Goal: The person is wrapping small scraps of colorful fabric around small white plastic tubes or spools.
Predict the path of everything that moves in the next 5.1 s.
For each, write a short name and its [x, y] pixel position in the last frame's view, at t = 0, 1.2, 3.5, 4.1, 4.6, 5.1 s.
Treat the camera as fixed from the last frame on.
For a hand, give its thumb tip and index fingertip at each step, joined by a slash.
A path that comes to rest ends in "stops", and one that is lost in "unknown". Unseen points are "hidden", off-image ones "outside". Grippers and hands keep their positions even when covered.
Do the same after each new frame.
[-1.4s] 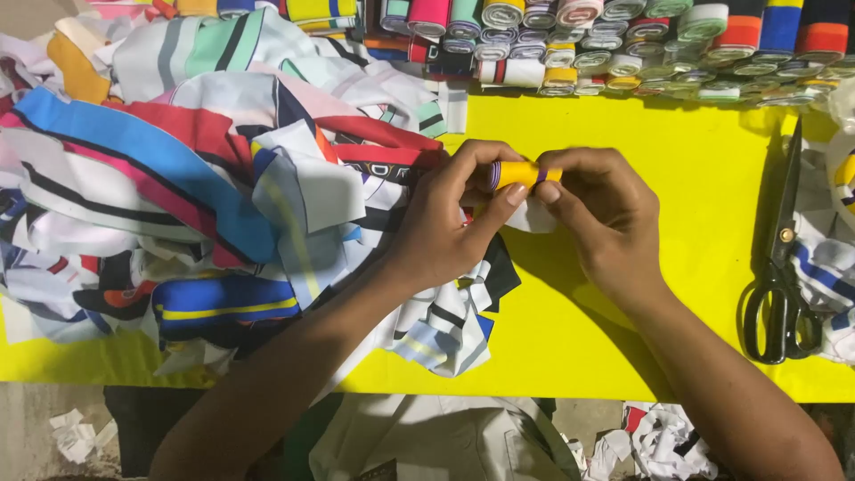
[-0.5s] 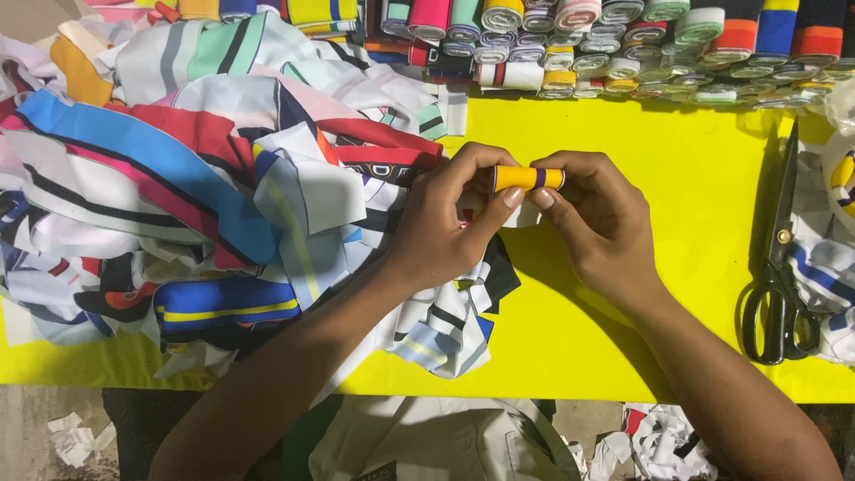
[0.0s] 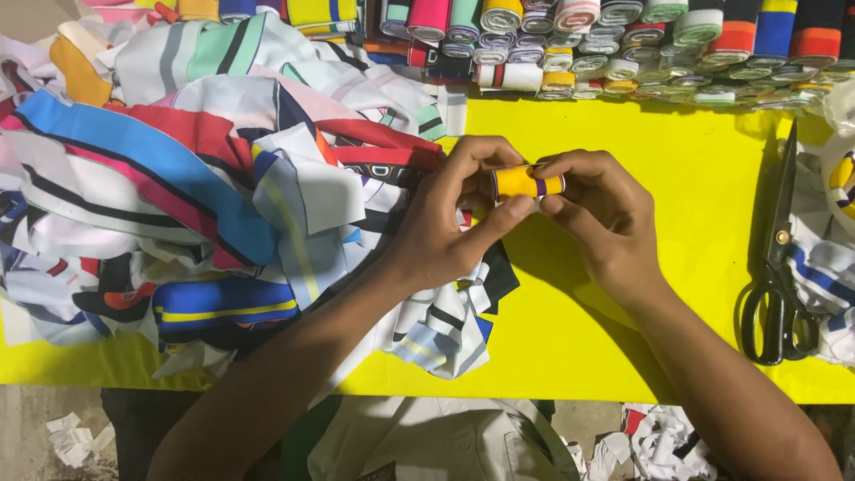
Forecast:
blue fabric strip with yellow stripe: [227, 305] [227, 305] [227, 305] [227, 305] [227, 305] [312, 243]
left hand: [522, 212]/[518, 160] [518, 196]/[521, 162] [508, 98]/[533, 41] [507, 95]/[528, 37] [470, 267]/[482, 229] [304, 269]/[269, 212]
right hand: [546, 198]/[545, 173] [539, 195]/[535, 166] outside unknown

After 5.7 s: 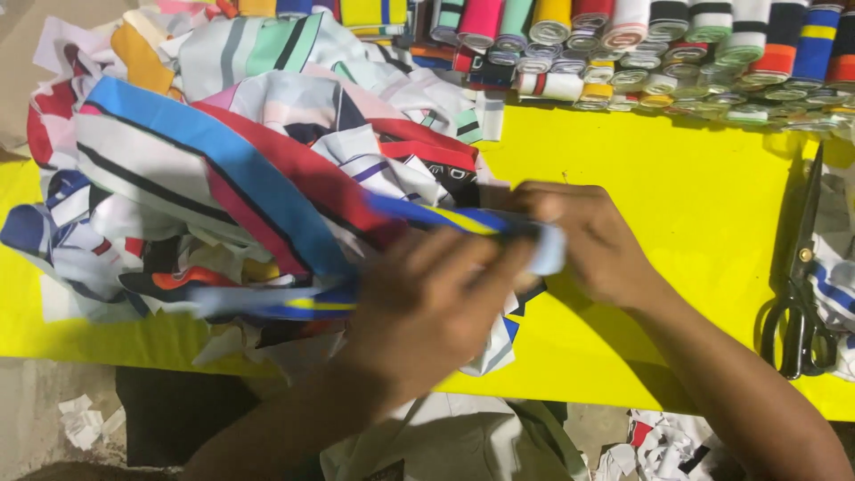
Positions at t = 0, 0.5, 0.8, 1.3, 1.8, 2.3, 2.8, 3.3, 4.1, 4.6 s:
blue fabric strip with yellow stripe: [448, 223] [655, 213] [652, 229] [584, 271] [564, 264] [557, 254] [555, 237] stops
left hand: [520, 265]/[535, 238] [614, 282]/[669, 227] [622, 289]/[616, 261] [577, 231]/[513, 255] [535, 160]/[535, 139] [542, 175]/[552, 156] [538, 182]/[551, 164] [536, 181]/[551, 160] [544, 179]/[548, 165] [547, 182]/[547, 161]
right hand: [538, 205]/[538, 247] [695, 142]/[674, 160] [698, 142]/[677, 132] [629, 178]/[616, 141] [550, 224]/[546, 211] [563, 200]/[566, 173] [583, 189]/[570, 176] [586, 197]/[564, 191] [570, 189]/[563, 176] [568, 197]/[562, 176]

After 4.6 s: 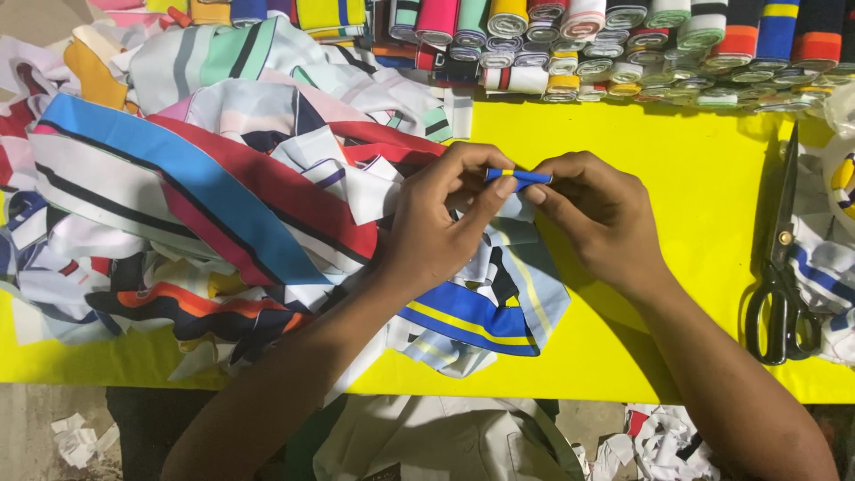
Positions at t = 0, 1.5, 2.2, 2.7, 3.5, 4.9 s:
left hand: [510, 185]/[511, 162] [509, 189]/[516, 160] [512, 192]/[520, 170] [500, 201]/[523, 190] [519, 203]/[519, 176] [513, 194]/[525, 173]
right hand: [539, 196]/[531, 176] [536, 197]/[528, 165] [545, 197]/[538, 175] [571, 189]/[544, 179] [541, 199]/[536, 175] [548, 195]/[539, 163]

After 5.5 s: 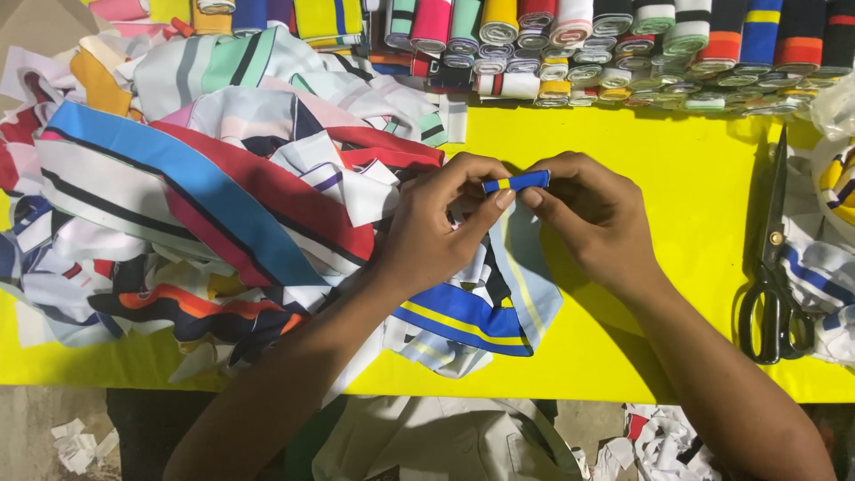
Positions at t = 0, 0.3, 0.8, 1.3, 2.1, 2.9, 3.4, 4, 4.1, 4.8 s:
blue fabric strip with yellow stripe: [517, 224] [515, 224] [513, 227] [512, 218] [513, 221] [513, 214] [511, 211] [513, 211] [513, 211] [514, 200]
right hand: [532, 196]/[524, 179] [540, 194]/[533, 175] [557, 188]/[535, 181] [531, 199]/[523, 176] [541, 201]/[531, 181] [539, 200]/[540, 169] [530, 201]/[526, 182] [539, 200]/[532, 181] [541, 201]/[534, 182] [534, 200]/[521, 181]

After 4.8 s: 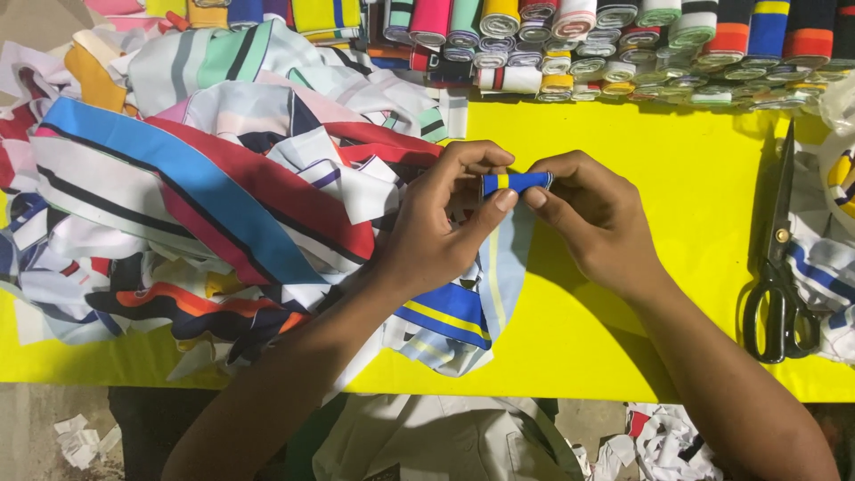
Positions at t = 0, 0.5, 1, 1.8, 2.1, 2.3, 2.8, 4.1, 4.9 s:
blue fabric strip with yellow stripe: [514, 198] [515, 190] [517, 193] [494, 176] [501, 178] [507, 187] [516, 185] [514, 185] [510, 195]
left hand: [507, 193]/[508, 157] [506, 192]/[506, 169] [484, 189]/[507, 154] [495, 176]/[495, 150] [501, 182]/[502, 156] [507, 193]/[511, 157] [514, 201]/[516, 157] [510, 197]/[511, 160] [477, 182]/[499, 171]
right hand: [535, 197]/[522, 178] [537, 195]/[527, 174] [547, 194]/[535, 175] [499, 230]/[516, 134] [500, 217]/[509, 142] [528, 196]/[528, 171] [541, 188]/[539, 168] [537, 196]/[526, 172] [558, 188]/[529, 181]

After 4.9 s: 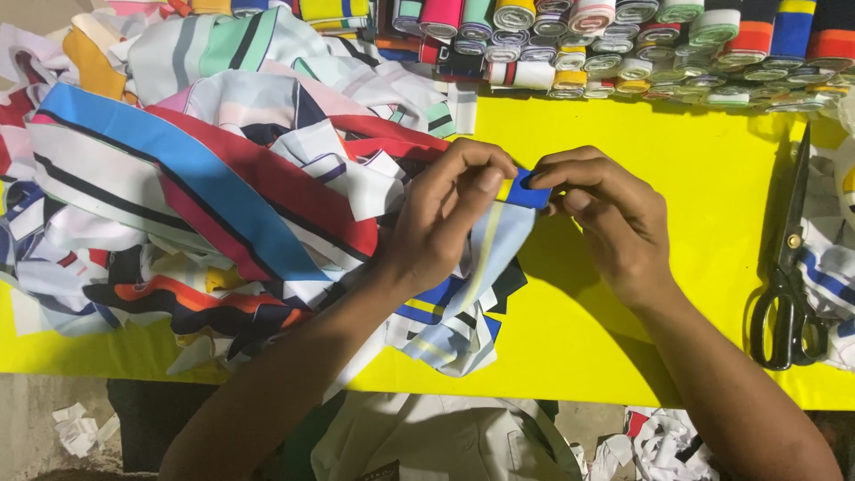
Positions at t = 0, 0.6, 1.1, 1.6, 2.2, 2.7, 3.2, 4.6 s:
blue fabric strip with yellow stripe: [521, 195] [517, 192] [529, 186] [547, 181] [532, 177] [555, 171] [650, 118] [527, 188]
left hand: [488, 181]/[511, 171] [532, 211]/[521, 140] [522, 201]/[518, 181] [529, 207]/[523, 157] [516, 187]/[514, 148] [539, 223]/[529, 184] [551, 274]/[495, 271] [521, 206]/[518, 151]
right hand: [570, 189]/[540, 181] [533, 208]/[538, 183] [543, 197]/[548, 175] [563, 185]/[567, 164] [553, 201]/[560, 148] [562, 188]/[569, 166] [665, 132]/[686, 119] [546, 201]/[544, 179]

